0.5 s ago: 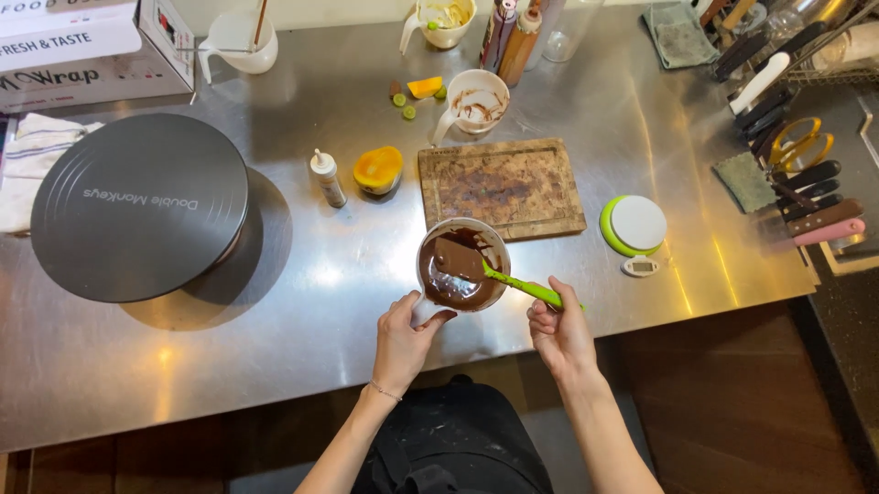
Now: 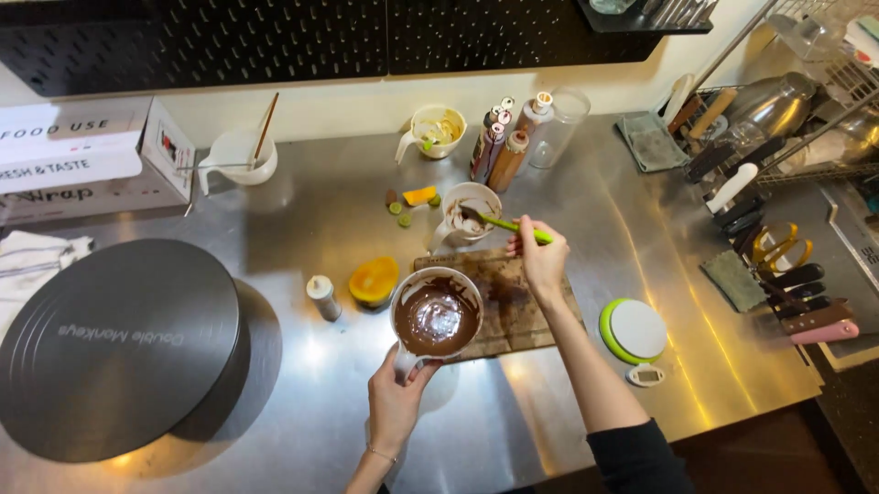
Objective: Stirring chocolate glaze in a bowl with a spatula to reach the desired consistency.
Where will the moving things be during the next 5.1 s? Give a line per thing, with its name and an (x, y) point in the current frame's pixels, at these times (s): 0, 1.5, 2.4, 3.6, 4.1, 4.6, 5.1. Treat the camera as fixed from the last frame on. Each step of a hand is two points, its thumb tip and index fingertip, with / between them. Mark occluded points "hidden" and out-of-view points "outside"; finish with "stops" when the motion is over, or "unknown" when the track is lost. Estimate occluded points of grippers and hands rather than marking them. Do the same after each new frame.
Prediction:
white handled bowl of chocolate glaze: (437, 314) (461, 306) (459, 310) (455, 290) (451, 304) (474, 408) (475, 405)
green spatula: (505, 225) (517, 308) (518, 309) (539, 298) (509, 313) (506, 436) (503, 444)
left hand: (440, 361)/(424, 342) (458, 358)/(434, 374) (448, 364)/(426, 375) (456, 353)/(431, 361) (451, 363)/(428, 378) (480, 450)/(454, 454) (475, 453)/(452, 454)
right hand: (523, 216)/(511, 224) (523, 303)/(523, 316) (525, 304)/(522, 314) (583, 292)/(562, 291) (520, 319)/(508, 311) (503, 433)/(501, 435) (499, 452)/(500, 451)

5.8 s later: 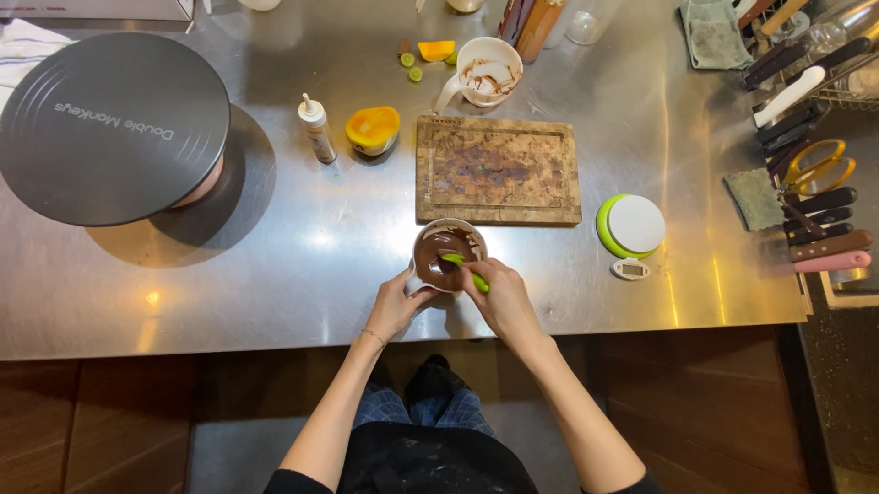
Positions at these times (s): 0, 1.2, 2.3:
white handled bowl of chocolate glaze: (449, 255) (473, 234) (457, 278)
green spatula: (466, 270) (572, 242) (495, 293)
left hand: (444, 294)/(425, 289) (481, 286)/(417, 212) (472, 266)/(491, 296)
right hand: (462, 272)/(461, 272) (644, 234)/(594, 235) (566, 411)/(537, 389)

